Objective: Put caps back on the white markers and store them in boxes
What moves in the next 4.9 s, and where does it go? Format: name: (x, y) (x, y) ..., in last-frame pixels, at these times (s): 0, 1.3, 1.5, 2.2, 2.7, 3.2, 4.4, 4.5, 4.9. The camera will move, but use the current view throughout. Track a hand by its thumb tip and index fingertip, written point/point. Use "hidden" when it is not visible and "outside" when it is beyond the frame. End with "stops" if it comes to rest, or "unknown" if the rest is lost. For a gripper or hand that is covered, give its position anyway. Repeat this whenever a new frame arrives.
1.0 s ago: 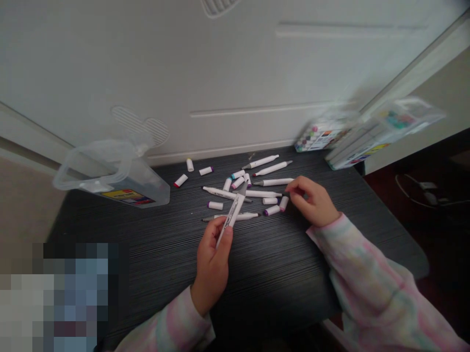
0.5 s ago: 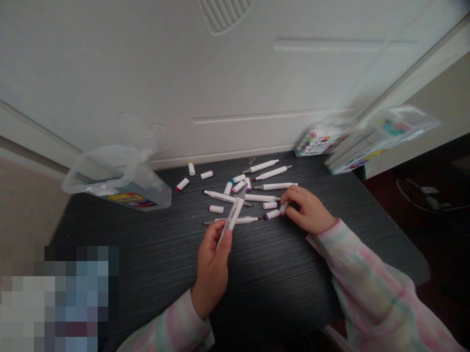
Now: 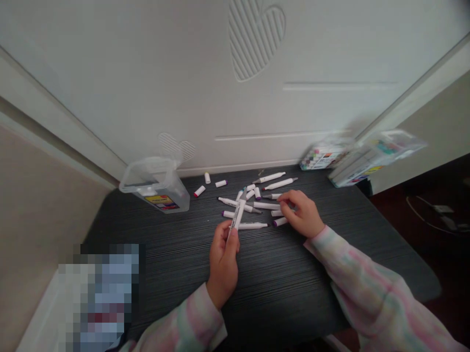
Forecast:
white marker with yellow ends: (236, 221) (202, 216) (204, 217) (233, 229) (244, 237) (244, 238) (250, 245) (250, 248) (251, 251)
white cap with yellow end: (207, 178) (207, 179) (210, 169) (275, 204) (280, 212) (274, 220) (273, 238) (273, 243) (275, 248)
left hand: (233, 227)/(234, 224) (204, 224)/(202, 218) (207, 225)/(203, 219) (233, 237)/(236, 233) (240, 244)/(244, 239) (240, 245)/(244, 239) (249, 252)/(245, 254) (250, 253)/(245, 258) (252, 255)/(243, 261)
right hand: (282, 203)/(279, 205) (206, 182)/(206, 177) (207, 171)/(208, 167) (278, 202)/(278, 196) (285, 214)/(286, 205) (277, 223)/(277, 214) (278, 247)/(274, 233) (284, 249)/(273, 235) (286, 232)/(275, 240)

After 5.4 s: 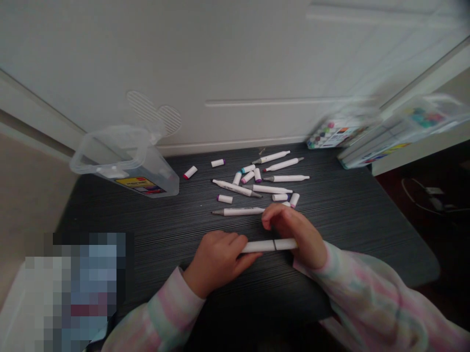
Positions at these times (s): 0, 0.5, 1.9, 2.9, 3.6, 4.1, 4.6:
left hand: (257, 253)/(241, 253) (255, 252)/(240, 253) (246, 245)/(247, 247) (243, 241)/(246, 245) (253, 253)/(251, 246) stops
right hand: (284, 210)/(266, 222) (273, 211)/(259, 225) (270, 211)/(258, 225) (269, 210)/(258, 225) (271, 211)/(258, 227) (274, 210)/(260, 223) (278, 207)/(263, 222)

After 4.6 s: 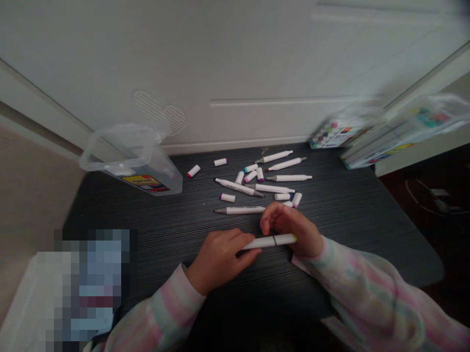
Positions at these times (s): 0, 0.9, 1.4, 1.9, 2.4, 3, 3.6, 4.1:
right hand: (281, 206)/(265, 221) (271, 207)/(265, 224) stops

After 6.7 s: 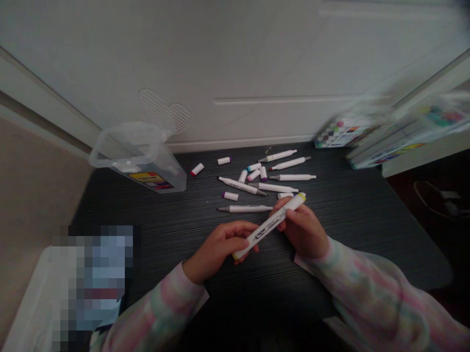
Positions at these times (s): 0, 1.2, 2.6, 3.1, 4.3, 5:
white marker with yellow ends: (269, 226) (269, 225) (271, 219) (276, 221) (273, 221) (273, 203)
white cap with yellow end: (296, 201) (297, 201) (302, 199) (311, 200) (307, 201) (311, 192)
left hand: (252, 244)/(264, 231) (251, 242)/(260, 229) (184, 181)/(125, 173) (184, 181)/(132, 172) (184, 182)/(132, 172) (185, 182)/(137, 173)
right hand: (285, 209)/(276, 209) (285, 210)/(277, 210) (292, 203)/(283, 203) (302, 206)/(290, 206) (298, 207)/(286, 206) (306, 188)/(287, 192)

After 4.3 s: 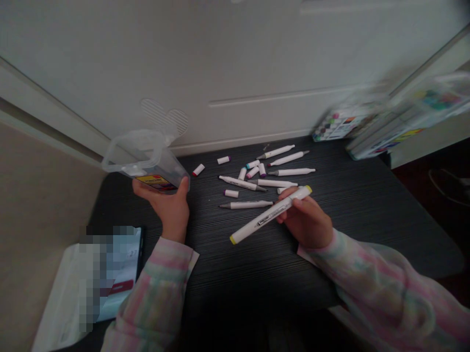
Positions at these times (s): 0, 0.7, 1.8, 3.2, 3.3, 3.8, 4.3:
white marker with yellow ends: (270, 214) (269, 197) (201, 151) (198, 169) (198, 169) (193, 170) (163, 156)
white cap with yellow end: (302, 193) (305, 183) (228, 145) (211, 164) (212, 164) (200, 161) (162, 147)
clear plastic box with hinged lid: (147, 163) (149, 166) (189, 173) (197, 171) (195, 171) (179, 167) (152, 166)
left hand: (186, 182)/(138, 176) (188, 182)/(143, 176) (202, 192)/(161, 175) (204, 194)/(163, 175) (205, 194)/(163, 175) (199, 189)/(158, 173) (189, 185)/(145, 178)
right hand: (293, 199)/(283, 199) (300, 180)/(283, 186) (222, 168)/(215, 152) (216, 177)/(212, 165) (216, 175)/(213, 164) (223, 163)/(221, 155) (235, 151)/(233, 146)

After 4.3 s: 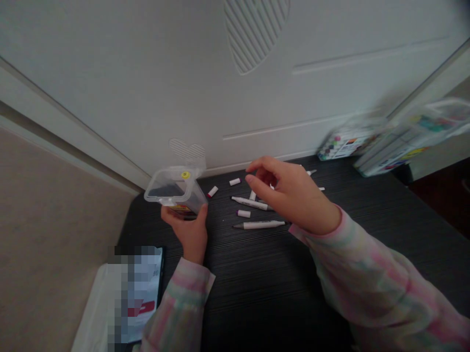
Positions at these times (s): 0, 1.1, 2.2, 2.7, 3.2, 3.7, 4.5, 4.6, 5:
white marker with dark purple tip: (253, 203) (253, 203) (246, 191) (268, 201) (254, 198) (232, 223) (229, 242) (231, 243) (235, 249)
white cap with purple end: (244, 213) (244, 213) (244, 213) (244, 213) (244, 213) (244, 210) (244, 207) (245, 200) (265, 176)
left hand: (206, 206)/(169, 201) (207, 205)/(161, 203) (206, 207)/(158, 205) (205, 207)/(158, 206) (217, 226)/(213, 216) (233, 221)/(233, 216) (229, 226)/(232, 229) (230, 229)/(233, 230) (229, 238)/(235, 234)
right hand: (249, 179)/(246, 174) (257, 173)/(255, 172) (253, 199)/(255, 197) (271, 213)/(270, 203) (249, 201)/(261, 208) (235, 234)/(237, 230) (243, 210)/(238, 206) (245, 204)/(237, 199) (263, 181)/(259, 171)

